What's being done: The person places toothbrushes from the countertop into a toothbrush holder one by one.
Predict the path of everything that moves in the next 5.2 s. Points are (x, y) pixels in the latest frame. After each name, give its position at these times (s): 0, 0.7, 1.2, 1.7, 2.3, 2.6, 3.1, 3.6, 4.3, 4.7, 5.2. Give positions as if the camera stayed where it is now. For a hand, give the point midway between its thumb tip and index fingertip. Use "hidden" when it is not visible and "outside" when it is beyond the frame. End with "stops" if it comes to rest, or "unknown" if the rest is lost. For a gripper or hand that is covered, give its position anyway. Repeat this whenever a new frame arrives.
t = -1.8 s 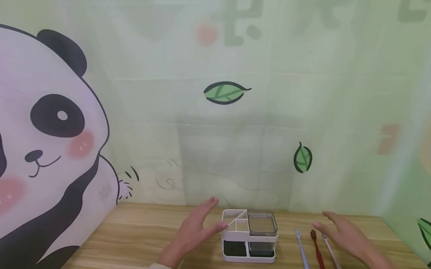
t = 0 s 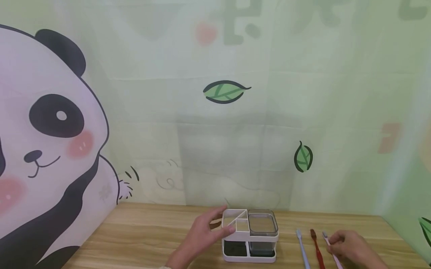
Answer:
pink toothbrush: (333, 253) (334, 252) (337, 246) (333, 237) (329, 225) (321, 216) (309, 207) (293, 200) (274, 198) (265, 199) (259, 197)
right hand: (316, 238) (316, 237) (317, 227) (315, 214) (314, 198) (309, 191) (298, 183) (286, 178) (268, 177) (261, 179) (255, 178)

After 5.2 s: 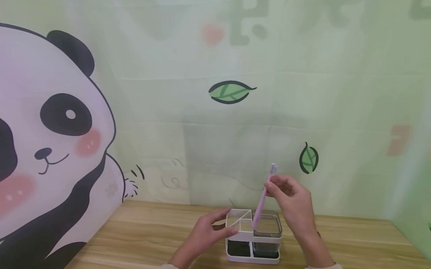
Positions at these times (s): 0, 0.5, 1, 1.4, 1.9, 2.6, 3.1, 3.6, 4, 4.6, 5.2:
pink toothbrush: (263, 197) (257, 195) (250, 202) (246, 210) (244, 218) (243, 221) stops
right hand: (260, 178) (254, 179) (248, 184) (242, 191) (238, 199) (238, 203) (237, 203) (254, 196) (269, 196) (298, 202) (306, 207)

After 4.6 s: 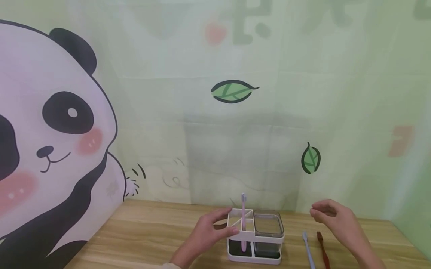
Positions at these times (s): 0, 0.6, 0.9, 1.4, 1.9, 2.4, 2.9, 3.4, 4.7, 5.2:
red toothbrush: (325, 253) (325, 253) (325, 253) (325, 253) (325, 253) (325, 253) (327, 253) (326, 245) (297, 215) (284, 207)
right hand: (300, 202) (308, 207) (309, 216) (311, 230) (311, 236) (311, 239) (312, 236) (308, 223) (288, 189) (278, 180)

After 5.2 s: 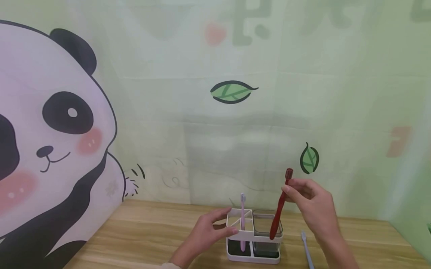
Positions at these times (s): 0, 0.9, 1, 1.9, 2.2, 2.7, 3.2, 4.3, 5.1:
red toothbrush: (281, 204) (266, 198) (264, 200) (252, 213) (250, 218) (250, 220) stops
right hand: (277, 180) (265, 178) (263, 179) (249, 193) (246, 198) (246, 201) (245, 201) (273, 198) (291, 215)

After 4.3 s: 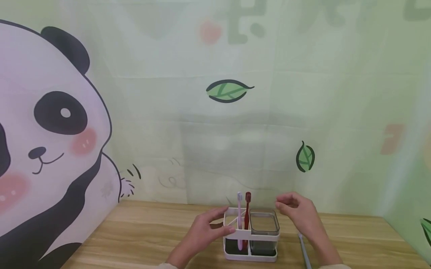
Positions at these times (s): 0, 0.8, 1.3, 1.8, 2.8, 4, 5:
light blue toothbrush: (304, 251) (304, 251) (304, 251) (307, 250) (311, 248) (302, 224) (274, 201)
right hand: (269, 197) (287, 213) (296, 230) unknown

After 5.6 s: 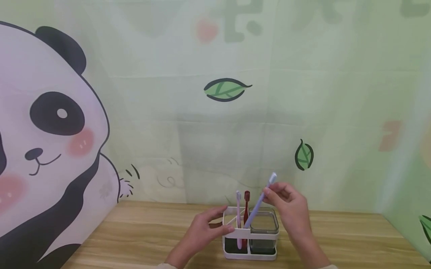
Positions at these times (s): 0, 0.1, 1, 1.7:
light blue toothbrush: (259, 203) (257, 205) (248, 218) (247, 221)
right hand: (259, 184) (257, 186) (244, 198) (243, 204)

